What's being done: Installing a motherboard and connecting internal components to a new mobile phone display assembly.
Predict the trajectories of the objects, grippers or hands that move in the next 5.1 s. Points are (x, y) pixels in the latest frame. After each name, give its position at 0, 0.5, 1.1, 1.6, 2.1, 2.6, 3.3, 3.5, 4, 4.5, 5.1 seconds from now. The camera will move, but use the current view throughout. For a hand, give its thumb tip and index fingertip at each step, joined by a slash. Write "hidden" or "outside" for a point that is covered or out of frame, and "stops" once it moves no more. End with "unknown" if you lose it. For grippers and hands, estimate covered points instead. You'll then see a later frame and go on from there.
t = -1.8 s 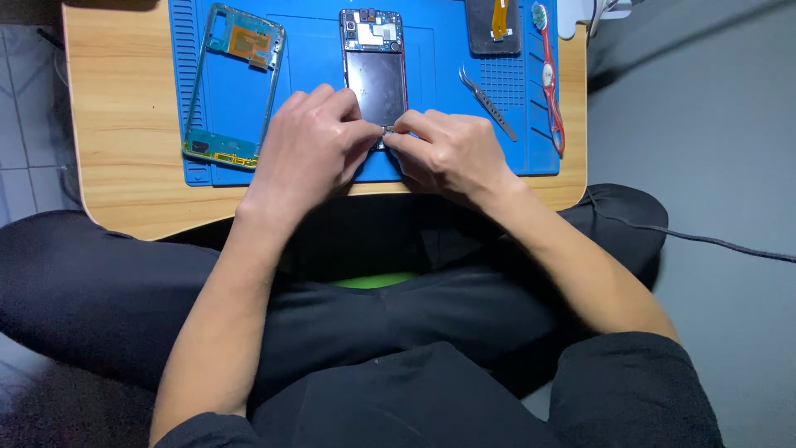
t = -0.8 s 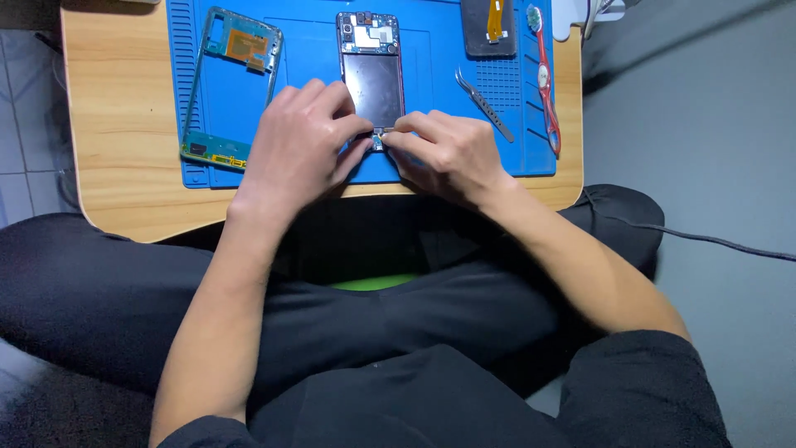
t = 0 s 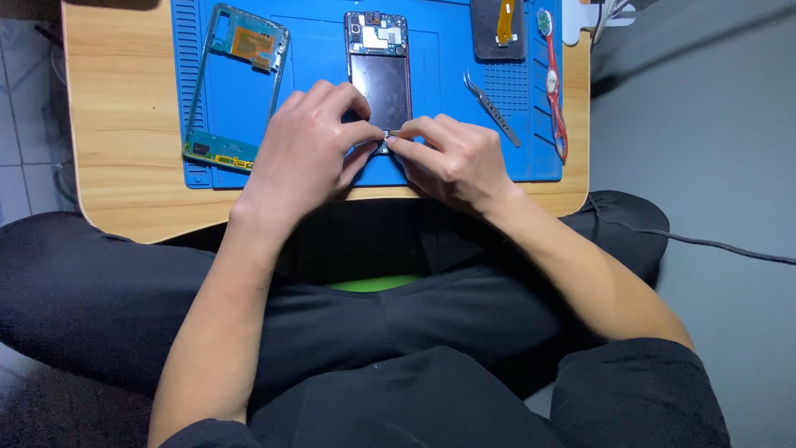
curved metal tweezers: (493, 109) (493, 109) (493, 109) (493, 109) (493, 109) (493, 109) (473, 107) (483, 89) (486, 111) (499, 112) outside
open phone display assembly with motherboard: (378, 81) (378, 81) (378, 81) (378, 81) (378, 81) (378, 81) (378, 81) (378, 81) (374, 97) (374, 102) (368, 111)
left hand: (367, 140)/(373, 133) (368, 143)/(376, 132) (368, 143)/(375, 136) (378, 151)/(374, 143) (376, 151)/(374, 143) (376, 156)/(373, 146) (369, 158)/(372, 142) (370, 158)/(371, 140) (371, 161)/(372, 144) (366, 168)/(368, 154) (365, 168)/(365, 157)
right hand: (402, 143)/(391, 139) (402, 147)/(400, 145) (407, 144)/(399, 141) (398, 153)/(394, 145) (400, 157)/(394, 148) (423, 138)/(423, 131) (478, 110)/(494, 114) (478, 95)/(485, 71) (468, 114)/(461, 93) (488, 98)/(483, 85) outside/(438, 1)

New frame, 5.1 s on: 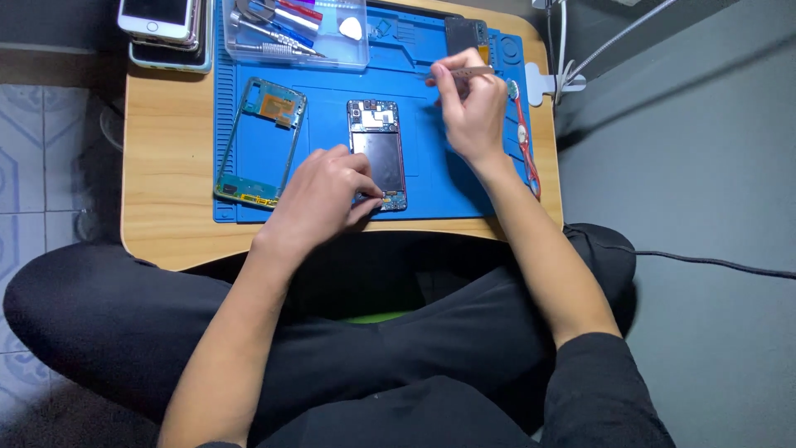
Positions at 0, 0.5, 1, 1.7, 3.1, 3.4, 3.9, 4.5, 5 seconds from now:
curved metal tweezers: (458, 73) (411, 26) (411, 28) (483, 140) (516, 147) (489, 171) (492, 168) (483, 164) (469, 123)
left hand: (374, 202)/(374, 193) (375, 197)/(374, 193) (373, 168)/(369, 168) (391, 150)/(391, 146) (382, 147)/(386, 148) (391, 152)/(395, 148) (394, 152)/(397, 147) (394, 153)/(396, 147) (389, 150)/(383, 110)
right hand: (434, 65)/(433, 71) (396, 33)/(397, 41) (392, 37)/(392, 40) (437, 137)/(436, 134) (451, 145)/(460, 130) (426, 154)/(431, 156) (426, 155)/(427, 160) (424, 157)/(424, 159) (436, 118)/(433, 117)

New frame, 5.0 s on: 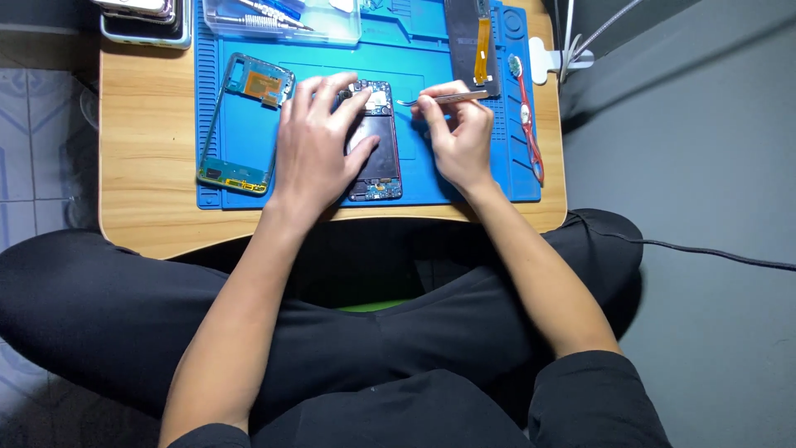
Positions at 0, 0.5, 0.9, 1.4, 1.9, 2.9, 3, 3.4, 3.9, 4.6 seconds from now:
left hand: (373, 135)/(366, 92) (367, 128)/(363, 91) (368, 128)/(366, 94) (368, 128)/(365, 96) (377, 135)/(372, 105) (379, 138)/(378, 109) (379, 139)/(378, 110) (374, 134)/(364, 101) (371, 136)/(355, 88) (371, 135)/(365, 100)
right hand: (422, 100)/(418, 98) (413, 108)/(410, 106) (411, 110)/(410, 108) (410, 111)/(409, 109) (416, 103)/(410, 105) (417, 99)/(412, 101) (417, 99)/(412, 101) (415, 102)/(412, 100) (415, 104)/(412, 101) (423, 96)/(421, 91)

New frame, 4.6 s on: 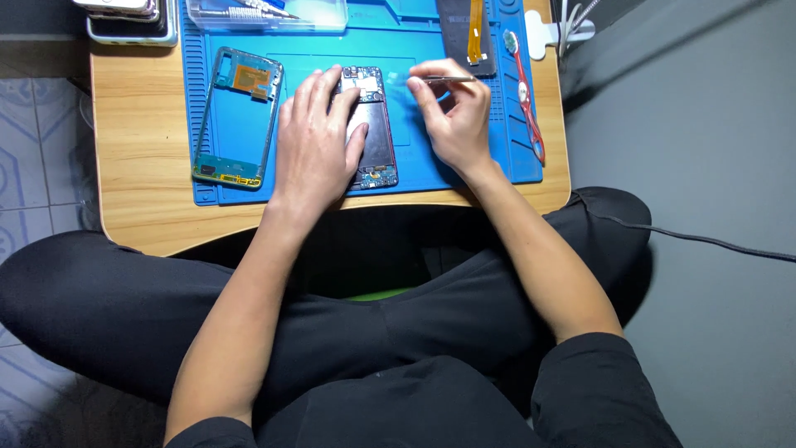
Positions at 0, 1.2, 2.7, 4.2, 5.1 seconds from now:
curved metal tweezers: (437, 80) (438, 51) hidden (449, 103) hidden
blue precision screwdriver: (271, 4) hidden hidden (397, 29) (412, 64)
left hand: (361, 124)/(353, 88) (362, 105)/(354, 84) (359, 101)/(348, 92) (366, 106)/(354, 76) (362, 104)/(367, 70)
right hand: (411, 81)/(408, 76) (436, 73)/(434, 48) outside (415, 32)/(409, 13) (402, 82)/(425, 31)

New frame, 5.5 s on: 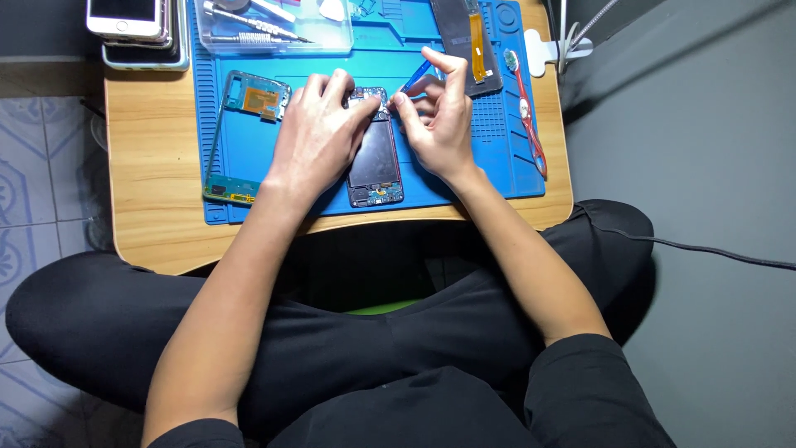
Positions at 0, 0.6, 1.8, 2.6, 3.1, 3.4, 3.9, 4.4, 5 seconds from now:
blue precision screwdriver: (413, 78) (407, 81) (400, 83) (393, 75) (394, 75) (399, 71) (391, 80) (390, 79) (381, 80)
right hand: (399, 94)/(428, 50) (395, 99)/(418, 53) (390, 101)/(407, 56) (384, 86)/(387, 55) (387, 78)/(392, 66) (385, 79)/(391, 56) (382, 82)/(384, 68) (382, 81)/(388, 68) (378, 88)/(374, 70)

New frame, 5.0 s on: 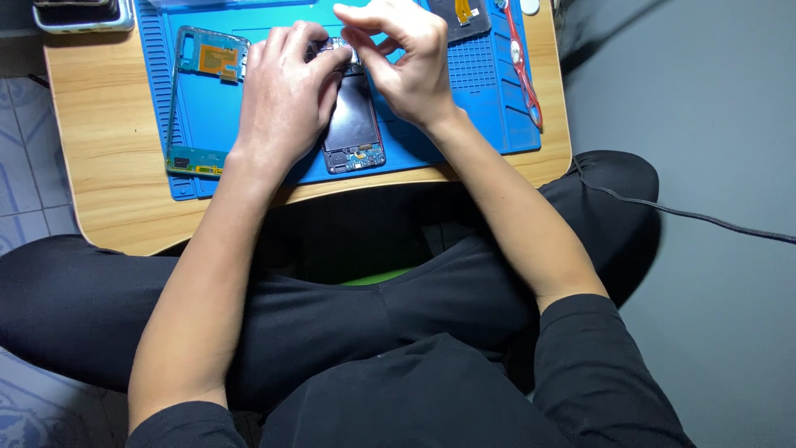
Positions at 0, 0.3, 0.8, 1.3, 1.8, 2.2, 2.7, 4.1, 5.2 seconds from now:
blue precision screwdriver: (348, 27) (363, 22) (362, 23) (365, 20) (363, 27) (354, 25) (357, 26) (353, 21) (364, 29)
left hand: (333, 73)/(342, 50) (335, 68)/(343, 48) (337, 72)/(348, 50) (336, 72)/(349, 49) (335, 72)/(346, 51) (334, 73)/(346, 50) (333, 72)/(346, 49) (326, 60)/(318, 31) (330, 64)/(321, 32)
right hand: (347, 38)/(337, 14) (360, 17)/(353, 1) (358, 13)/outside (352, 22)/(359, 9) (344, 32)/(350, 16) (354, 28)/(342, 1) (352, 26)/(344, 9) (349, 30)/(342, 6) (347, 32)/(350, 15)

